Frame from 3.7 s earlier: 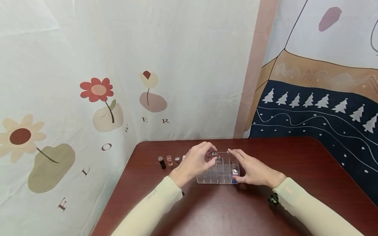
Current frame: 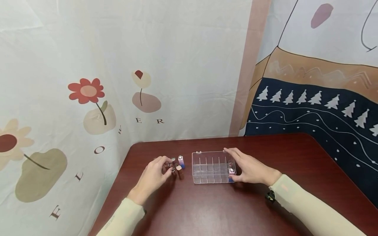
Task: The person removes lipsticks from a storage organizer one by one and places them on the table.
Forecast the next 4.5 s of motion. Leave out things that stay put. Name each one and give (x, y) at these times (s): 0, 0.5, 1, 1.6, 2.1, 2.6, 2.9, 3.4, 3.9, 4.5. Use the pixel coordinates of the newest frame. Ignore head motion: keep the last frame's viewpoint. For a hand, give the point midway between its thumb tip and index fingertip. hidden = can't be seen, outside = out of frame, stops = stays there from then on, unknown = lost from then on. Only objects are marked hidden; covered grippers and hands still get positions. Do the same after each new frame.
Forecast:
left hand: (166, 167) (167, 170) (166, 169) (170, 161) (193, 162) (211, 164) (218, 167) (228, 171) stops

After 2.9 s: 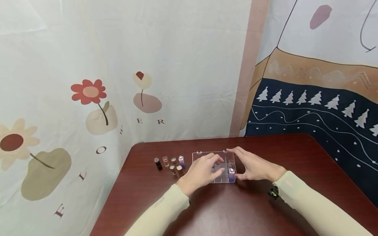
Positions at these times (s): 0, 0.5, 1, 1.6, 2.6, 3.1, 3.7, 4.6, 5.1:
pink and blue gradient lipstick: (232, 174) (232, 174) (232, 174) (232, 174) (232, 174) (232, 170) (230, 167) (221, 162) (216, 162)
left hand: (218, 166) (228, 171) (228, 171) (228, 172) (229, 171) (229, 168) (226, 163) (216, 159) (211, 159)

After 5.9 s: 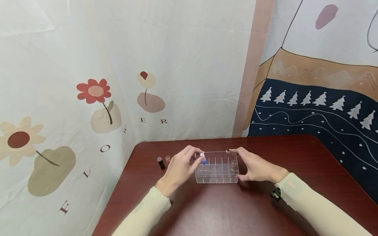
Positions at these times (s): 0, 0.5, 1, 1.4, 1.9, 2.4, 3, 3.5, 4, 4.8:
pink and blue gradient lipstick: (203, 159) (194, 157) (182, 156) (178, 157) (172, 157) (167, 160) (167, 166) (168, 169) stops
left hand: (198, 157) (187, 155) (176, 154) (171, 155) (165, 155) (160, 158) (161, 163) (162, 167) (163, 167) (162, 164)

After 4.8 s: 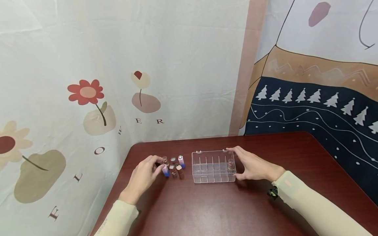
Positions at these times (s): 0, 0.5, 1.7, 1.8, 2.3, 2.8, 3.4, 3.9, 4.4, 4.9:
left hand: (158, 165) (162, 162) (196, 163) (199, 163) (211, 163) (220, 162) (226, 161) stops

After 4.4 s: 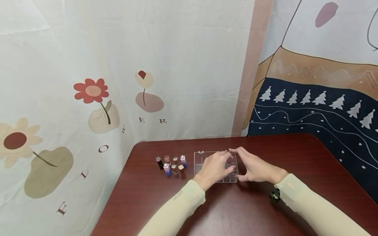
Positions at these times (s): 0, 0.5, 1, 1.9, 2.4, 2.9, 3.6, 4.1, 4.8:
translucent pink lipstick with metallic base: (232, 163) (232, 162) (232, 162) (227, 160) (219, 160) (206, 156) (188, 155) (177, 154) (166, 155)
left hand: (228, 163) (228, 164) (227, 163) (222, 159) (214, 159) (202, 156) (182, 153) (171, 152) (158, 153)

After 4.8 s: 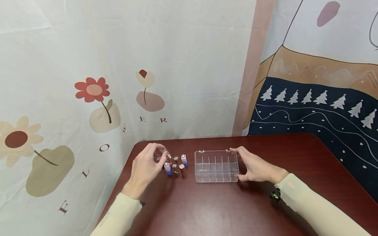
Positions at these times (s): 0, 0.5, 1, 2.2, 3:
translucent pink lipstick with metallic base: (167, 154) (160, 157) (155, 159) (158, 167) (160, 168)
left hand: (159, 152) (152, 154) (147, 157) (151, 165) (153, 166)

